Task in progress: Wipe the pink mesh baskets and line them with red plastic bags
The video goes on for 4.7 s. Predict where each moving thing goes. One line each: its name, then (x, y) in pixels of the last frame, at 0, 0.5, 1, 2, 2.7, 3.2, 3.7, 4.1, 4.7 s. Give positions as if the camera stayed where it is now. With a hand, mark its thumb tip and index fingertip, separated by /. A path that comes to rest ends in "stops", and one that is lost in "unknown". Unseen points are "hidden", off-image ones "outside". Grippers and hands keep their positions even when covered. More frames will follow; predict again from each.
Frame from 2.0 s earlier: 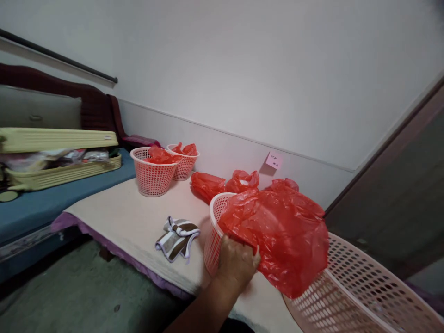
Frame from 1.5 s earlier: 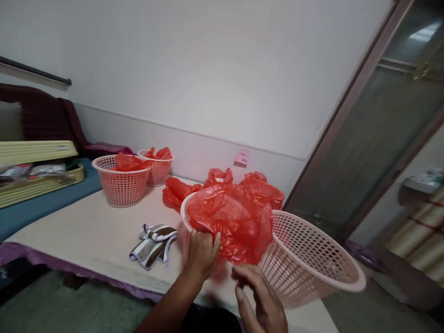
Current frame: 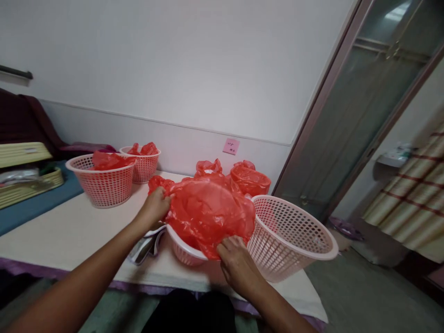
pink mesh basket: (193, 242) (196, 239) (191, 227) (177, 228) (179, 233) (181, 231) (184, 228) (186, 232) (188, 236)
red plastic bag: (210, 213) (205, 208) (204, 216) (194, 224) (186, 253) (182, 251) (179, 241) (183, 238) (187, 240)
left hand: (176, 197)/(172, 201) (170, 210)/(171, 209) (169, 220)/(171, 226) (191, 244)/(194, 243) unknown
right hand: (224, 258)/(219, 260) (216, 240)/(214, 245) (220, 247)/(208, 233) (200, 273)/(202, 274) (191, 284)/(197, 290) (193, 277)/(200, 282) (203, 273)/(205, 276) (211, 273)/(208, 273) (219, 212)/(214, 213)

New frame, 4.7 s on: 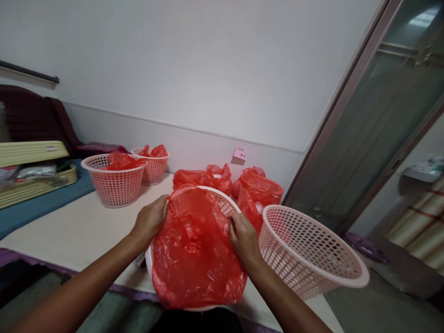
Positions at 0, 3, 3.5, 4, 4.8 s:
pink mesh basket: (197, 245) (201, 244) (205, 234) (202, 238) (204, 238)
red plastic bag: (196, 250) (206, 233) (207, 225) (205, 229) (206, 226)
left hand: (170, 201)/(172, 202) (176, 191)/(176, 198) (159, 198)/(162, 208) (179, 221)/(174, 221) (173, 206)/(168, 197)
right hand: (231, 221)/(226, 222) (240, 211)/(238, 211) (239, 211)/(241, 217) (238, 213)/(238, 218) (241, 215)/(243, 221)

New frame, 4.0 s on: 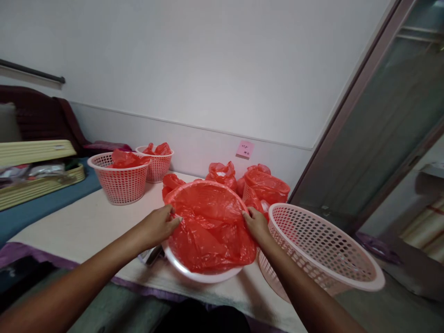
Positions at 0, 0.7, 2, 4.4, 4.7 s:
pink mesh basket: (207, 236) (209, 236) (200, 231) (203, 227) (204, 228)
red plastic bag: (210, 228) (211, 224) (203, 212) stops
left hand: (183, 219)/(178, 218) (177, 204)/(172, 195) (167, 224)/(168, 220) (181, 226)/(179, 227) (197, 233)/(194, 231)
right hand: (243, 211)/(244, 216) (247, 214)/(248, 220) (238, 211)/(237, 217) (231, 229)/(233, 228) (231, 229)/(231, 229)

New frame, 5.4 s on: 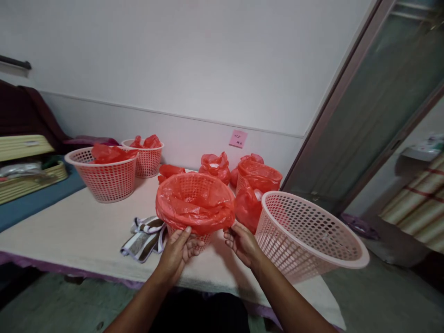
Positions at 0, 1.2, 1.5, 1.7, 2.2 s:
right hand: (228, 223)/(229, 224) (238, 226)/(239, 228) (226, 227)/(224, 225) (229, 220)/(227, 219) (233, 220)/(236, 222)

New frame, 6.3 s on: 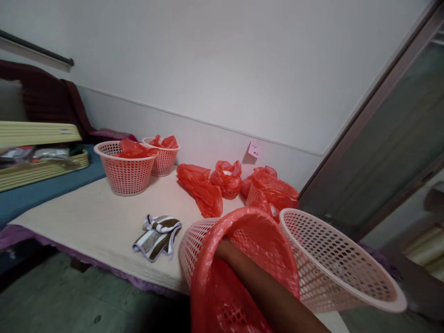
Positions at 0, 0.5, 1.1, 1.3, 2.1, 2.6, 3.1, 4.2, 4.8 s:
pink mesh basket: hidden hidden (198, 227) (202, 228) (206, 226) (204, 225) (208, 227) (204, 232) (193, 235)
red plastic bag: hidden (210, 257) (197, 221) (202, 214) (206, 212) (204, 213) (207, 216) (204, 230) (193, 235)

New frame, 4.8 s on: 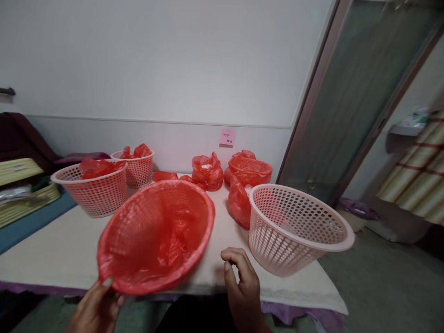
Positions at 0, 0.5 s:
red plastic bag: (157, 237) (147, 225)
left hand: (119, 278)/(119, 271) (117, 255)/(126, 243)

